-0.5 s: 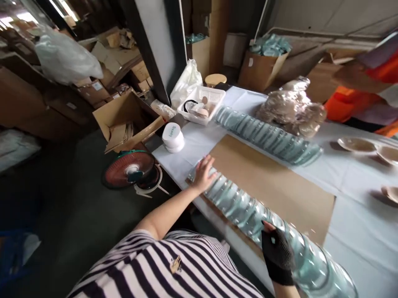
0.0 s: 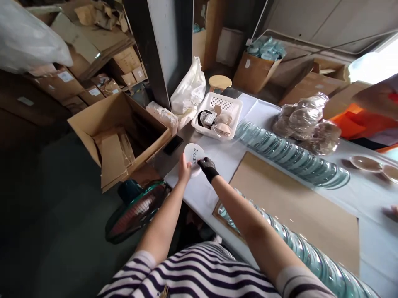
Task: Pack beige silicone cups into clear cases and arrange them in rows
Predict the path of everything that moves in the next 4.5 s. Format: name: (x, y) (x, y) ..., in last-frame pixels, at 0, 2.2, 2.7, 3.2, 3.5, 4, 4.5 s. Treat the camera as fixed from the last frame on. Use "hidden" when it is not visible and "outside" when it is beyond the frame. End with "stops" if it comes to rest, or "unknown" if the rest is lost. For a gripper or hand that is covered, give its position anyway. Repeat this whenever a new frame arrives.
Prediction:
bunch of white oval logo cards: (193, 156) (276, 247) outside outside outside (378, 297) outside

